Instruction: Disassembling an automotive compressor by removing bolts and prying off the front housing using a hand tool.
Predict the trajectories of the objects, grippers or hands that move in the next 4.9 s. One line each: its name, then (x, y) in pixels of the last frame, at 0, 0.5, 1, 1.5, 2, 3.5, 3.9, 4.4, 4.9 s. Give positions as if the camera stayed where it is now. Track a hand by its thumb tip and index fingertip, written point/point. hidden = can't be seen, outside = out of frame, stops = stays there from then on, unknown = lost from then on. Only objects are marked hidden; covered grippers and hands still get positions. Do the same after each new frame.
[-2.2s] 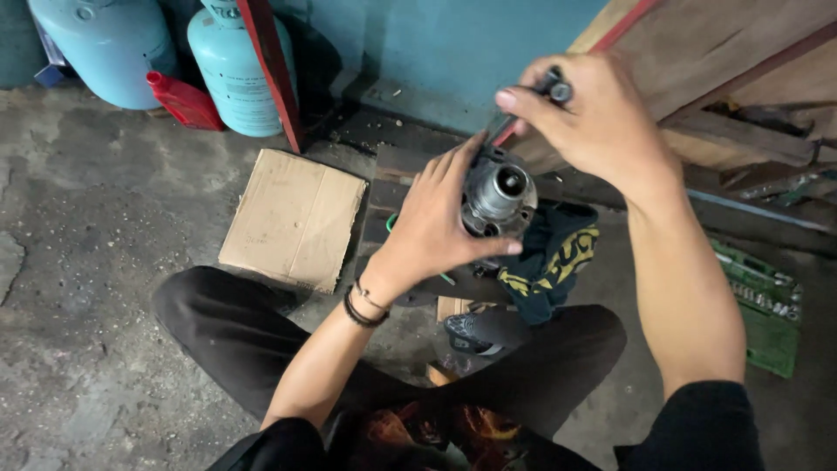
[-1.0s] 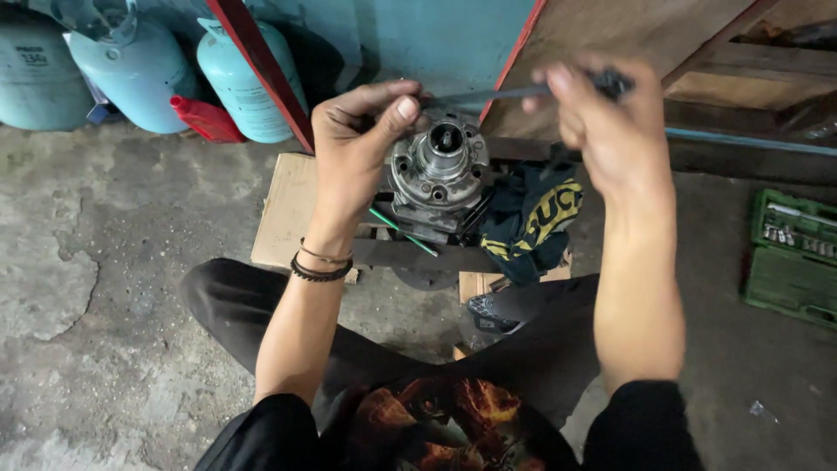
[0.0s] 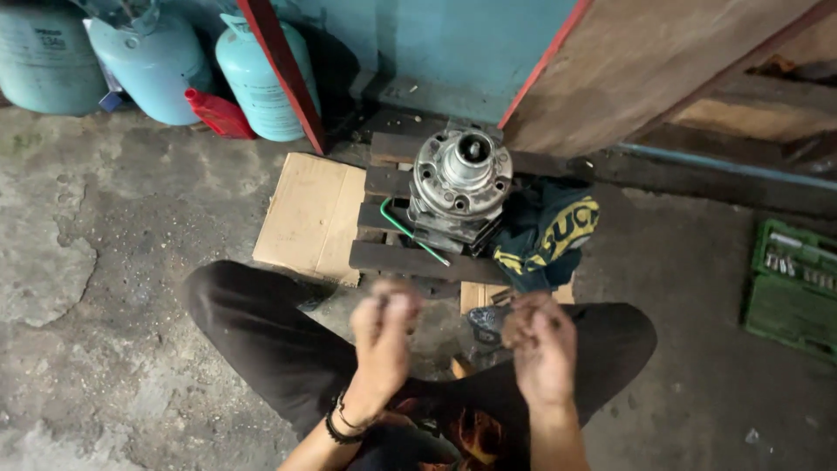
long dark socket-head bolt: (539, 294) (520, 293) (500, 293) (566, 252) (592, 197) (612, 115) (556, 147) (534, 164) (533, 126)
small black-handled pick tool: hidden hidden (481, 316) (406, 244) hidden hidden hidden hidden hidden
left hand: (404, 300)/(418, 304) (421, 291)/(422, 307) (502, 321)/(512, 314) (466, 234)/(435, 227) (489, 183)/(462, 125) (478, 202)/(441, 130) (474, 229)/(435, 140) (474, 224)/(434, 140) (472, 217)/(432, 136)
right hand: (535, 318)/(517, 307) (558, 255)/(557, 230) (486, 335)/(474, 316) (565, 285)/(548, 289) (588, 235)/(572, 244) (554, 153)/(546, 145) (513, 182)/(509, 175) (496, 192)/(493, 181) (526, 156)/(511, 85)

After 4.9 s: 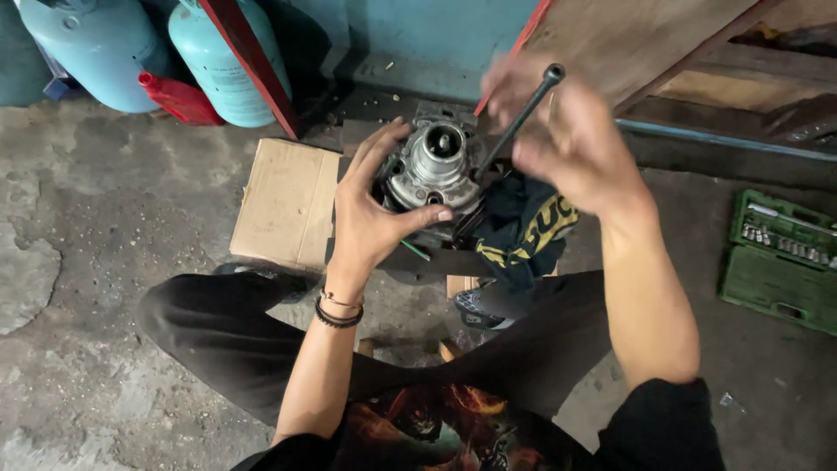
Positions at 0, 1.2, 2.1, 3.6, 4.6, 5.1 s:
long dark socket-head bolt: (518, 122) (495, 145) (495, 147) (500, 145) hidden hidden
left hand: (455, 216)/(408, 130) (458, 219)/(409, 123) (456, 222)/(413, 128) (454, 220)/(414, 127) (449, 218)/(430, 134) (457, 191)/(430, 113)
right hand: (511, 156)/(492, 76) (516, 77)/(524, 118) (509, 94)/(528, 137) (557, 37)/(554, 96) (517, 36)/(516, 93) (634, 19)/(632, 68)

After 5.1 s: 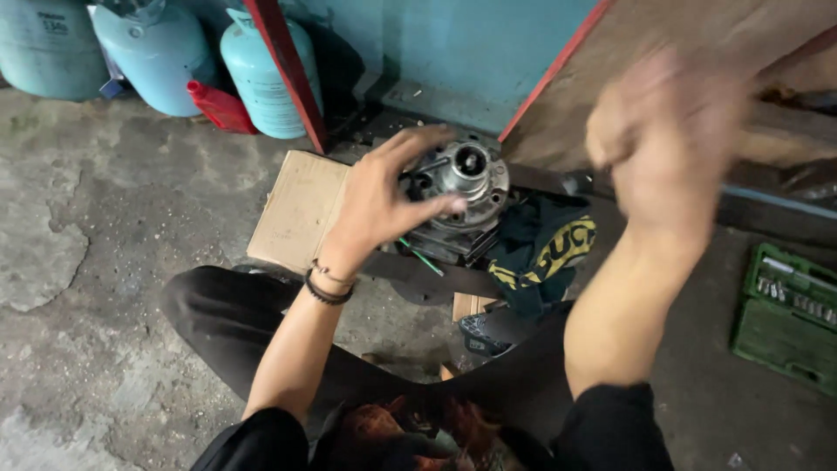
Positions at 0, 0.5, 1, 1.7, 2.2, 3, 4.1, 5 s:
silver compressor front housing: (462, 181) (467, 178) (470, 172) (475, 134) (365, 194) (349, 264) (358, 273) (353, 284)
long dark socket-head bolt: hidden hidden hidden hidden hidden (529, 216) (504, 235) (527, 186)
small black-handled pick tool: (418, 170) (434, 169) (427, 157) (412, 131) (278, 210) (280, 271) (286, 283) (283, 294)
left hand: (472, 210)/(454, 137) (485, 192)/(464, 156) (486, 180)/(468, 141) (495, 138)/(480, 80) (350, 210)/(342, 163) (344, 278)/(341, 250) (352, 293)/(349, 256) (350, 304)/(350, 259)
right hand: (646, 71)/(643, 113) (471, 235)/(493, 197) (443, 230)/(499, 187) (442, 239)/(486, 194) (485, 234)/(505, 192) (505, 206)/(501, 197) (493, 238)/(480, 225) (572, 169)/(553, 156)

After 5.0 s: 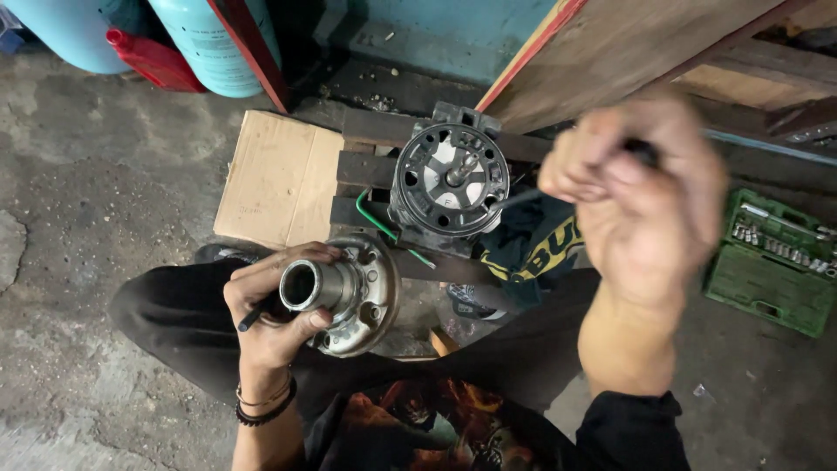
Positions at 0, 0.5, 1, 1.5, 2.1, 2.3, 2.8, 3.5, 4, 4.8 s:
silver compressor front housing: (337, 293) (337, 296) (333, 294) (336, 292) (329, 300) (329, 303) (328, 305) (325, 307) stops
long dark socket-head bolt: (556, 186) (538, 173) (505, 200) (504, 200) hidden hidden hidden hidden hidden (512, 160)
small black-handled pick tool: (254, 315) (255, 315) (252, 314) (256, 312) (247, 325) (248, 327) (249, 328) (246, 332) stops
left hand: (337, 320)/(330, 262) (336, 321)/(329, 265) (330, 321)/(323, 270) (336, 317)/(327, 262) (326, 326)/(316, 272) (328, 328)/(318, 272) (326, 328)/(314, 276) (323, 329)/(313, 278) (320, 334)/(312, 286) (320, 336)/(314, 292)
right hand: (616, 163)/(595, 149) (562, 149)/(546, 147) (491, 201)/(478, 182) (490, 210)/(494, 189) (494, 186)/(512, 188) (492, 193)/(496, 186) (498, 190)/(495, 176) (499, 183)/(502, 172) (496, 165)/(504, 164) (496, 166)/(501, 158)

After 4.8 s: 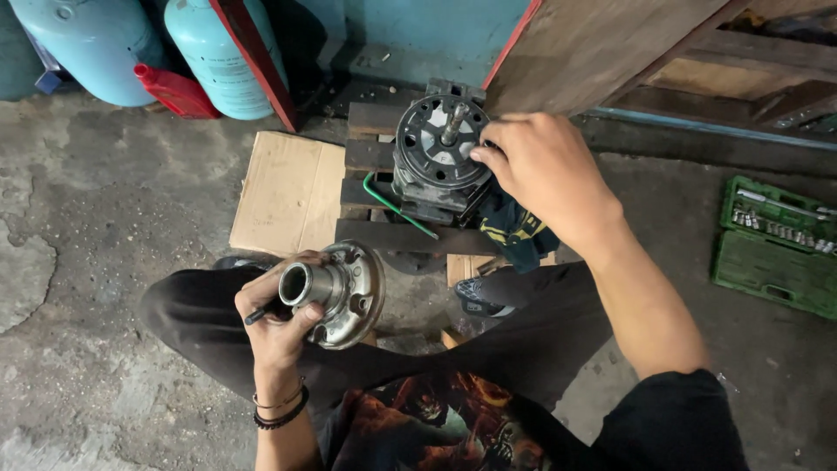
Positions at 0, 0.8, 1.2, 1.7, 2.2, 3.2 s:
long dark socket-head bolt: (494, 147) hidden hidden (504, 150) (522, 108) (521, 72)
right hand: (480, 152)/(484, 146) (471, 151)/(491, 159) (471, 151)/(494, 168) (486, 142)/(508, 155) (548, 41)/(562, 100) (547, 6)/(563, 50)

